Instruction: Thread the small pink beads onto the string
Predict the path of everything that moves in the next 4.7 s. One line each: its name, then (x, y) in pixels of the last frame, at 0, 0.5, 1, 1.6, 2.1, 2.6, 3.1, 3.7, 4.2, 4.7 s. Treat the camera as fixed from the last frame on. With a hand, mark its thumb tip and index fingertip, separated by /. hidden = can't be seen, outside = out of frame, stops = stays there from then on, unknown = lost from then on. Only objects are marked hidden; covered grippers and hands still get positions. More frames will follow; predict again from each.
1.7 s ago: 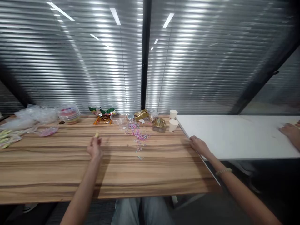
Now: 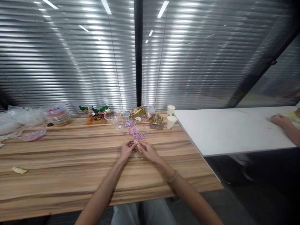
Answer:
beige folded strip bundle: (136, 143) (142, 140) (144, 140) (142, 142) (144, 141) (141, 143) (138, 144) (141, 143) (141, 141) (137, 147)
left hand: (137, 144)/(136, 142) (131, 141)/(131, 141) (135, 145)/(135, 147) (139, 145)/(139, 147) (141, 146)/(141, 149) (137, 142)/(137, 139) (139, 145)/(138, 141) (140, 146)/(141, 148) (140, 144)/(139, 150) (138, 143)/(136, 148)
right hand: (138, 147)/(135, 142) (144, 143)/(139, 141) (142, 143)/(141, 139) (140, 144)/(139, 144) (141, 142)/(140, 142) unknown

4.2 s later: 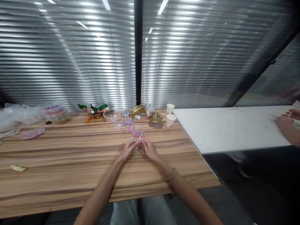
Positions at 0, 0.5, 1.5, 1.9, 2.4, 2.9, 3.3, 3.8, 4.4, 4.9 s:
beige folded strip bundle: (140, 139) (136, 145) (139, 144) (142, 141) (147, 143) (149, 138) (148, 138) (147, 140) stops
left hand: (139, 142)/(138, 148) (137, 141)/(136, 146) (138, 143)/(138, 142) (139, 143)/(138, 144) (135, 143)/(137, 141) (134, 144)/(137, 140) (136, 141)/(137, 137) (138, 142)/(141, 139) (139, 142)/(139, 142) (138, 140)/(141, 142)
right hand: (142, 140)/(140, 146) (139, 146)/(135, 147) (139, 146)/(136, 145) (141, 142)/(141, 142) (147, 136)/(146, 142) (145, 138)/(145, 139) (143, 139)/(143, 139) (141, 140)/(141, 140) (139, 142)/(140, 143) (139, 142)/(141, 143)

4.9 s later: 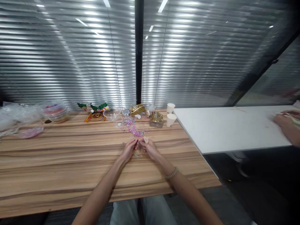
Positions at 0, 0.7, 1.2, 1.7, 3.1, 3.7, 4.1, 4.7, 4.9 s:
beige folded strip bundle: (146, 140) (141, 141) (139, 145) (143, 139) (142, 143) (140, 141) (138, 143) stops
left hand: (138, 140)/(141, 142) (139, 143)/(137, 138) (141, 147)/(140, 141) (140, 144)/(141, 145) (139, 143)/(139, 146) (138, 142)/(138, 142) (137, 142)/(137, 136) stops

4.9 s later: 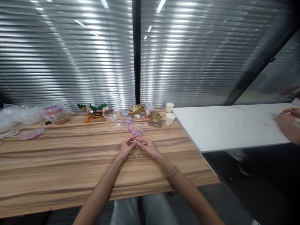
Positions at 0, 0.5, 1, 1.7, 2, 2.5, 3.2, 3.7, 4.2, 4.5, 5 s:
left hand: (138, 143)/(137, 136) (136, 142)/(137, 140) (135, 141)/(136, 140) (135, 141)/(137, 141) stops

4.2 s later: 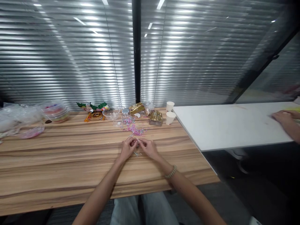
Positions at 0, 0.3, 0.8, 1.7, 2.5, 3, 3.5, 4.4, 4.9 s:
beige folded strip bundle: (137, 139) (138, 139) (138, 138) (138, 138) (135, 139) (131, 136) (134, 131) (123, 138) outside
beige folded strip bundle: hidden hidden hidden (194, 118) (194, 118) (194, 118) (194, 116) (188, 128) (166, 137)
left hand: (137, 141)/(138, 142) (138, 142)/(139, 143) (137, 141)/(138, 141) (137, 141)/(136, 136) (134, 136)/(136, 138) (131, 135)/(132, 139) (133, 136)/(134, 138) (129, 138)/(129, 138) (91, 134)/(92, 133)
right hand: (140, 142)/(137, 140) (140, 142)/(137, 140) (140, 141)/(137, 139) (139, 139)/(138, 137) (148, 132)/(145, 134) (186, 122)/(185, 120) (191, 121)/(193, 119) (191, 130)/(189, 129) (168, 137)/(167, 136)

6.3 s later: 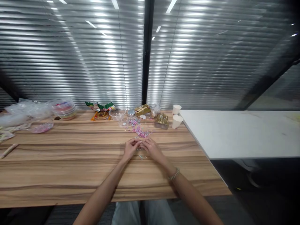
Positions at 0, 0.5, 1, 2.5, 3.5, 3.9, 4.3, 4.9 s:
beige folded strip bundle: (142, 141) (150, 135) (149, 136) stops
right hand: (141, 147)/(139, 145) (150, 138)/(147, 140) (149, 138)/(147, 139) (147, 138)/(145, 137) (143, 140)/(143, 141) stops

